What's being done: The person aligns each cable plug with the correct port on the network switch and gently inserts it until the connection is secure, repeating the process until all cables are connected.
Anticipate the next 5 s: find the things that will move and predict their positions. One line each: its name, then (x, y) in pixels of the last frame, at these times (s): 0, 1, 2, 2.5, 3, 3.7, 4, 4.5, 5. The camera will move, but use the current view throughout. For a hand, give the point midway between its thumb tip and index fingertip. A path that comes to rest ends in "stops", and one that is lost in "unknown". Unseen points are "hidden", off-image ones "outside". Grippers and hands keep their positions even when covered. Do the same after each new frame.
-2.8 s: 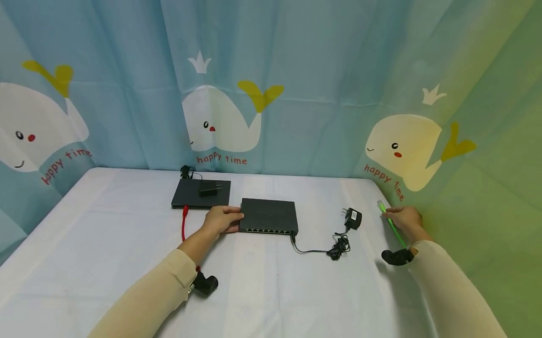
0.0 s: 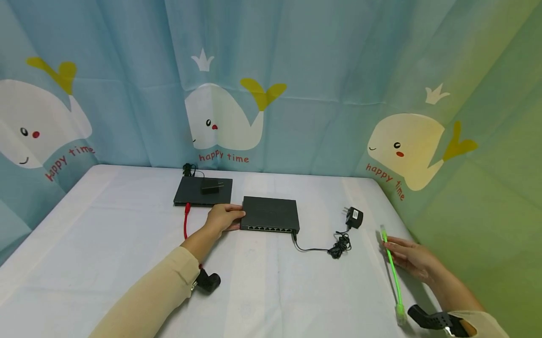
green ethernet cable: (395, 275) (378, 296) (349, 304) (335, 304) (317, 300) (286, 293) (277, 290) (264, 285) (260, 283)
right hand: (396, 242) (382, 261) (348, 268) (335, 266) (316, 265) (289, 258) (281, 254) (270, 249) (267, 247)

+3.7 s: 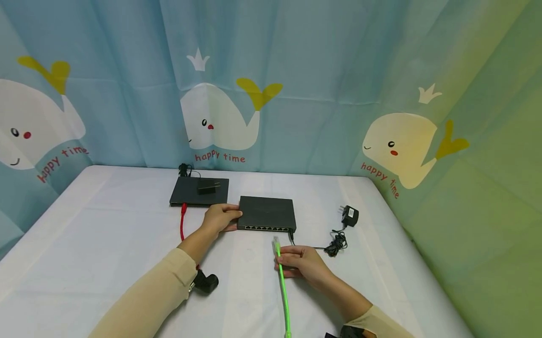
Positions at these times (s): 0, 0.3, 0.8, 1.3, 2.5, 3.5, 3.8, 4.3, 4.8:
green ethernet cable: (284, 291) (274, 289) (262, 284) (257, 282) stops
right hand: (286, 256) (278, 253) (267, 248) (264, 246) stops

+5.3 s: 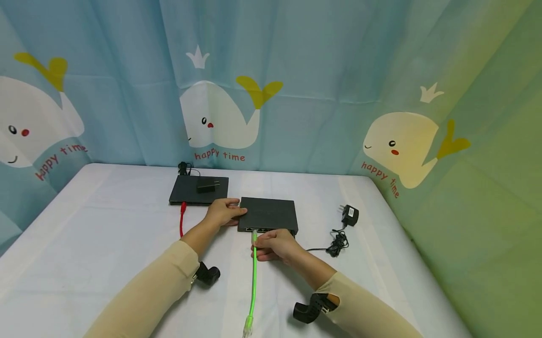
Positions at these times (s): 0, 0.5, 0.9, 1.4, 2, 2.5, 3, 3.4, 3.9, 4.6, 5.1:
right hand: (263, 244) (263, 244) (263, 245) (264, 245) (264, 243) (264, 243) (264, 243) (265, 242) (273, 237) (310, 207) (304, 217)

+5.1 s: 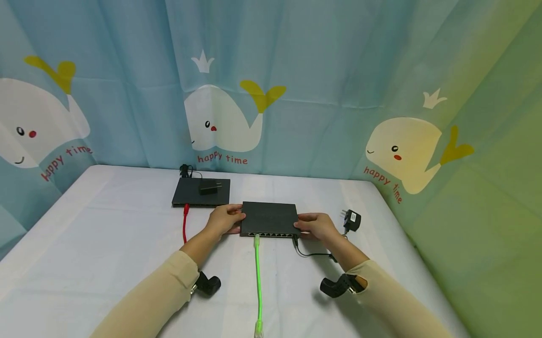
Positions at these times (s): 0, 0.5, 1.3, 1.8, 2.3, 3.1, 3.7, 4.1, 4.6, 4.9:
green ethernet cable: (259, 284) (258, 282) (263, 270) (266, 262) (265, 252) (261, 252) stops
black eight-port network switch: (269, 220) (271, 218) (276, 209) (279, 204) (278, 198) (273, 198) stops
left hand: (255, 211) (257, 213) (263, 205) (265, 200) (265, 192) (259, 193) stops
right hand: (306, 221) (307, 220) (311, 212) (313, 206) (312, 200) (306, 199) stops

